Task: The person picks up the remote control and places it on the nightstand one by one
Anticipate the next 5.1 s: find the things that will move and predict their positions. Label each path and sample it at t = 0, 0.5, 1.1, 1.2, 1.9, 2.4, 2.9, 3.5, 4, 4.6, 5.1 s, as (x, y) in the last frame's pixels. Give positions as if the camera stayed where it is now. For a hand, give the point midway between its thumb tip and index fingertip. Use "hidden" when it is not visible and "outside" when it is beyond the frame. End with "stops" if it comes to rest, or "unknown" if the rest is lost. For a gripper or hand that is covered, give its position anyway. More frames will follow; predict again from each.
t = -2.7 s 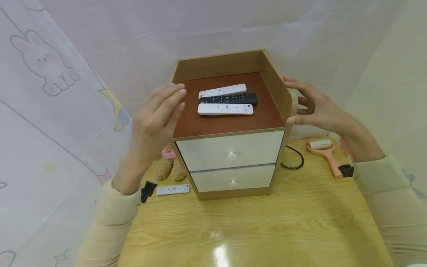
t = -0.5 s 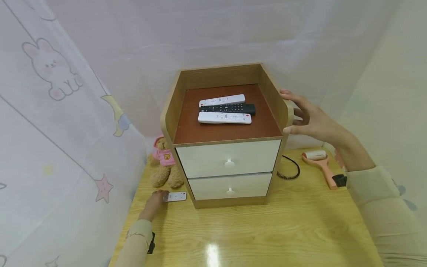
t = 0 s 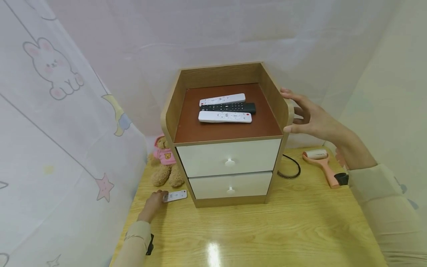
white remote control with red button: (172, 197) (171, 196) (168, 189) (168, 188) (160, 173) (156, 161) (151, 148) (143, 136) (139, 124) (143, 106) (154, 95)
left hand: (160, 198) (158, 199) (156, 194) (155, 192) (147, 180) (143, 168) (138, 157) (130, 145) (126, 132) (127, 115) (135, 102)

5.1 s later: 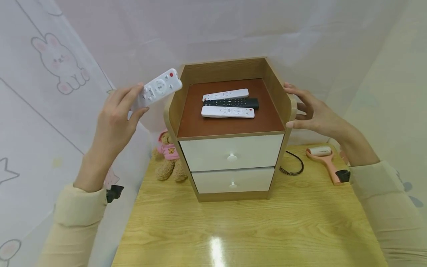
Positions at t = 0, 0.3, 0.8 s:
white remote control with red button: (157, 89) (170, 86) (201, 89)
left hand: (139, 97) (151, 92) (176, 92)

